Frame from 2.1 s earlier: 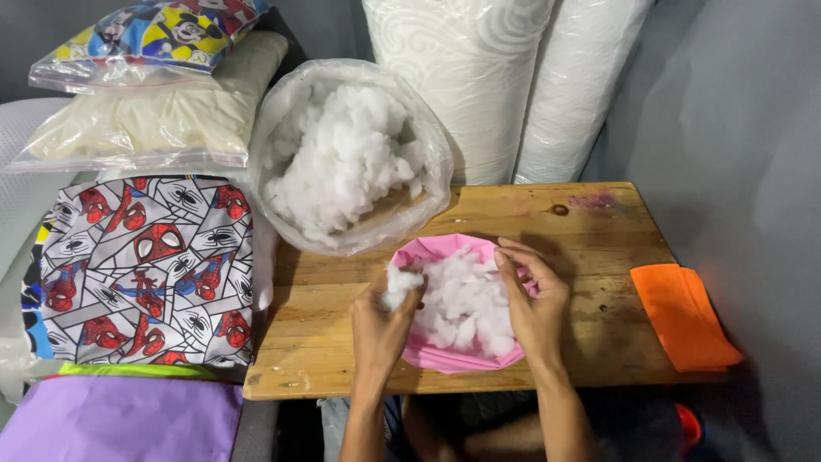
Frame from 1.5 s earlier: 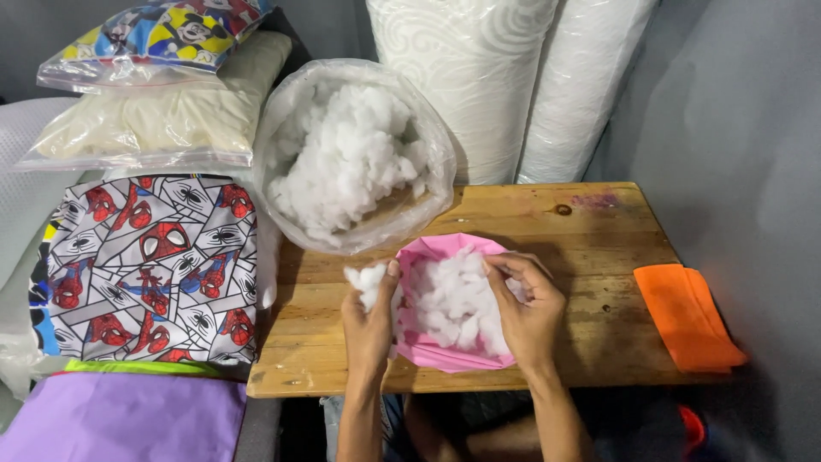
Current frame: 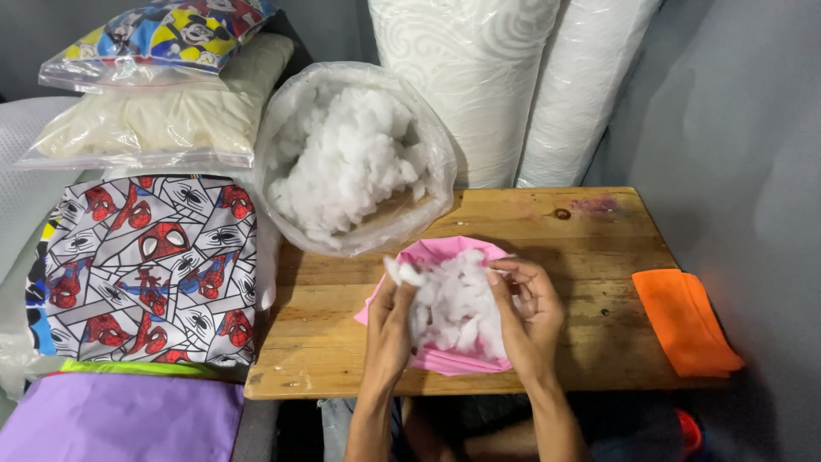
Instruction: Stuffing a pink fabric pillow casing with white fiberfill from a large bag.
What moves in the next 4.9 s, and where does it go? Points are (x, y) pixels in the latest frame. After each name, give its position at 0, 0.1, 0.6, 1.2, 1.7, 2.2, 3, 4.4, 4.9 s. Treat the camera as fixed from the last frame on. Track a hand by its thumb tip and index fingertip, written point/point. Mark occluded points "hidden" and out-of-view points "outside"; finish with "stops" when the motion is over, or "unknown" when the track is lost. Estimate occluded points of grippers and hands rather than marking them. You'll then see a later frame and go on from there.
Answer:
clump of white fiberfill: (405, 273) (425, 282) (417, 302) (402, 290) (432, 314) (412, 293) (388, 292) (424, 312) (397, 284)
left hand: (412, 279)/(428, 273) (435, 285)/(449, 275) (445, 294)/(438, 298) (390, 289)/(417, 297) (467, 320)/(448, 315) (424, 300)/(427, 268) (405, 271)/(409, 279) (429, 302)/(437, 295) (395, 286)/(414, 246)
right hand: (493, 277)/(498, 265) (470, 296)/(474, 268) (480, 279)/(483, 271) (511, 267)/(509, 259) (468, 284)/(468, 282) (467, 297)/(466, 273) (468, 294)/(476, 285) (436, 301)/(432, 294) (458, 257)/(445, 251)

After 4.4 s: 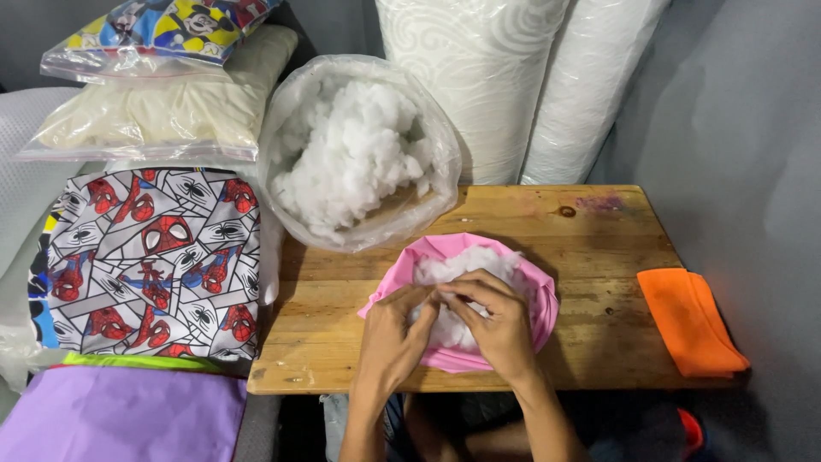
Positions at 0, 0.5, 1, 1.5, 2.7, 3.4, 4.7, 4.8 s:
clump of white fiberfill: (430, 308) (403, 279) (452, 239) (427, 228) hidden hidden hidden hidden
handful of white fiberfill: hidden hidden hidden hidden (358, 214) (425, 211) (432, 223) (417, 218)
left hand: (436, 297)/(443, 291) (401, 282)/(420, 241) (463, 249)/(469, 235) (446, 234)/(440, 252) (343, 183)/(373, 187) (440, 206)/(445, 187) (453, 209)/(449, 208) (430, 192)/(430, 189)
right hand: (443, 297)/(439, 290) (465, 253)/(452, 247) (463, 254)/(465, 235) (515, 257)/(519, 252) (467, 224)/(469, 216) (434, 226)/(425, 186) (482, 232)/(481, 220) (483, 223)/(486, 211)

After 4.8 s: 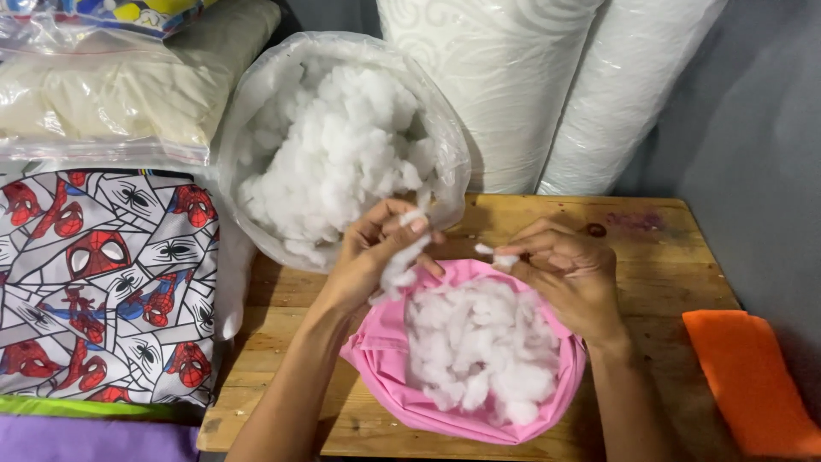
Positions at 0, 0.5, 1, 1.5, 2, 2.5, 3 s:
handful of white fiberfill: (404, 257) (432, 253) (466, 269) (474, 267) (455, 299) (456, 325) (458, 343)
left hand: (423, 224)/(424, 218) (449, 255)/(434, 239) (466, 287)/(466, 254) (467, 288)/(468, 262) (437, 320)/(450, 299) (434, 350)/(448, 322) (451, 368)/(464, 340)
right hand: (493, 266)/(497, 251) (498, 256)/(476, 243) (487, 273)/(486, 260) (494, 272)/(502, 261) (499, 325)/(498, 311) (483, 342)/(473, 320) (486, 372)/(469, 365)

